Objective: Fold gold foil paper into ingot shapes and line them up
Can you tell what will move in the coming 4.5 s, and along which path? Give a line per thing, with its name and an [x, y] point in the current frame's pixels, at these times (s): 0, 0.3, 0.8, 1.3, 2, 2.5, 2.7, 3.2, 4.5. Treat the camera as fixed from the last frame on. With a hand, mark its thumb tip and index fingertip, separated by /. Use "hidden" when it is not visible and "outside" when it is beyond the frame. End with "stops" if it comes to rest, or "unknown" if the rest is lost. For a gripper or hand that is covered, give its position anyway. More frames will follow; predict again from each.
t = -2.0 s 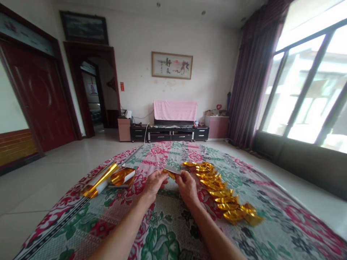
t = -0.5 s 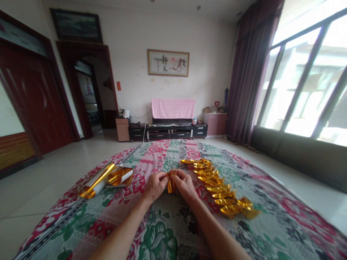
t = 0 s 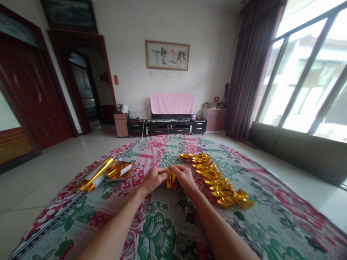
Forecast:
left hand: [169, 174]/[171, 177] [168, 175]/[171, 179] [167, 176]/[170, 179] [167, 176]/[170, 179] [167, 177]/[169, 181] [167, 177]/[169, 182] stops

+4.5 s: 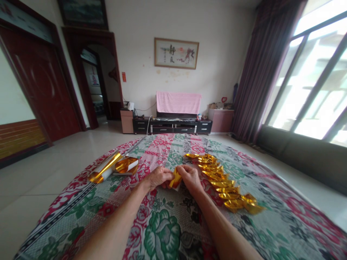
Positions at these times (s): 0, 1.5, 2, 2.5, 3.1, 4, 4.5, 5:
left hand: [174, 177]/[174, 182] [173, 181]/[176, 171] [172, 179]/[177, 177] [174, 174]/[172, 179] [175, 173]/[172, 177] [172, 172]/[171, 176] [171, 170]/[169, 173] [174, 173]/[171, 178]

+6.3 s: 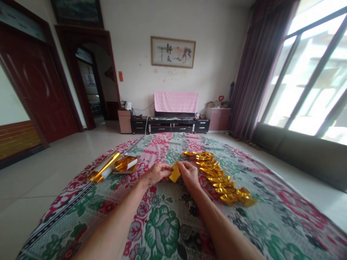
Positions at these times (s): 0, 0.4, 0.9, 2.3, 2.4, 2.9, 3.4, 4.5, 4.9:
gold foil sheet with white backing: [175, 173] [175, 173] [171, 169] stops
left hand: [172, 173]/[174, 171] [170, 177]/[175, 171] [170, 167]/[170, 169] [172, 167]/[174, 166] [170, 164]/[174, 165] [173, 167]/[174, 166] [170, 164]/[170, 164] [173, 165]/[173, 165] [172, 165]/[174, 165]

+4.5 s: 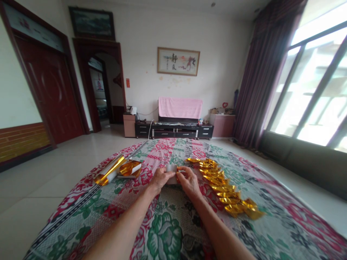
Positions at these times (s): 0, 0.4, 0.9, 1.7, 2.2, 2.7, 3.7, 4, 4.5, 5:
gold foil sheet with white backing: [173, 175] [174, 176] [176, 178] [175, 182] [174, 182] [176, 184] stops
left hand: [177, 172]/[176, 171] [176, 171]/[177, 171] [179, 176]/[179, 175] [175, 183]/[179, 171] [175, 184]/[178, 177] [175, 185]/[179, 184] stops
right hand: [178, 173]/[178, 170] [178, 173]/[180, 168] [179, 171]/[178, 168] [179, 174]/[178, 175] [178, 176]/[179, 175] [180, 178]/[178, 179] [178, 186]/[178, 179] [178, 188]/[178, 179] [179, 182]/[179, 179] [182, 177]/[180, 178]

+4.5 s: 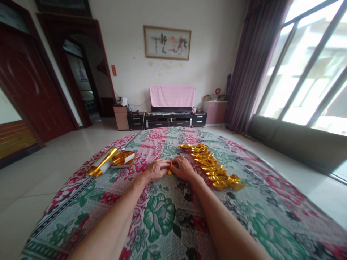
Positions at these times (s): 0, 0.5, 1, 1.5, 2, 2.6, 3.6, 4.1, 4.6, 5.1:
right hand: [172, 167]/[172, 164] [174, 162]/[173, 163] [176, 161]/[174, 163] [178, 165]/[173, 165] [174, 172]/[169, 171] [173, 170]/[169, 171] [174, 174]/[169, 174] [172, 172]/[169, 173] [172, 168]/[171, 171] [174, 173]/[170, 173]

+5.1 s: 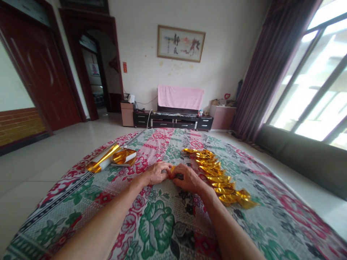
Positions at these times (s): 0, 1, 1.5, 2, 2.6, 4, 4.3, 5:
left hand: [167, 174]/[171, 177] [164, 165]/[165, 165] [166, 165]/[167, 164] [164, 163]/[165, 165] [164, 165]/[167, 164] [164, 164]/[167, 161] [166, 164]/[167, 165] [168, 167]/[171, 168]
right hand: [176, 179]/[172, 179] [171, 174]/[171, 174] [171, 174]/[172, 174] [171, 175]/[172, 173] [171, 174]/[172, 173] [173, 173]/[173, 173] stops

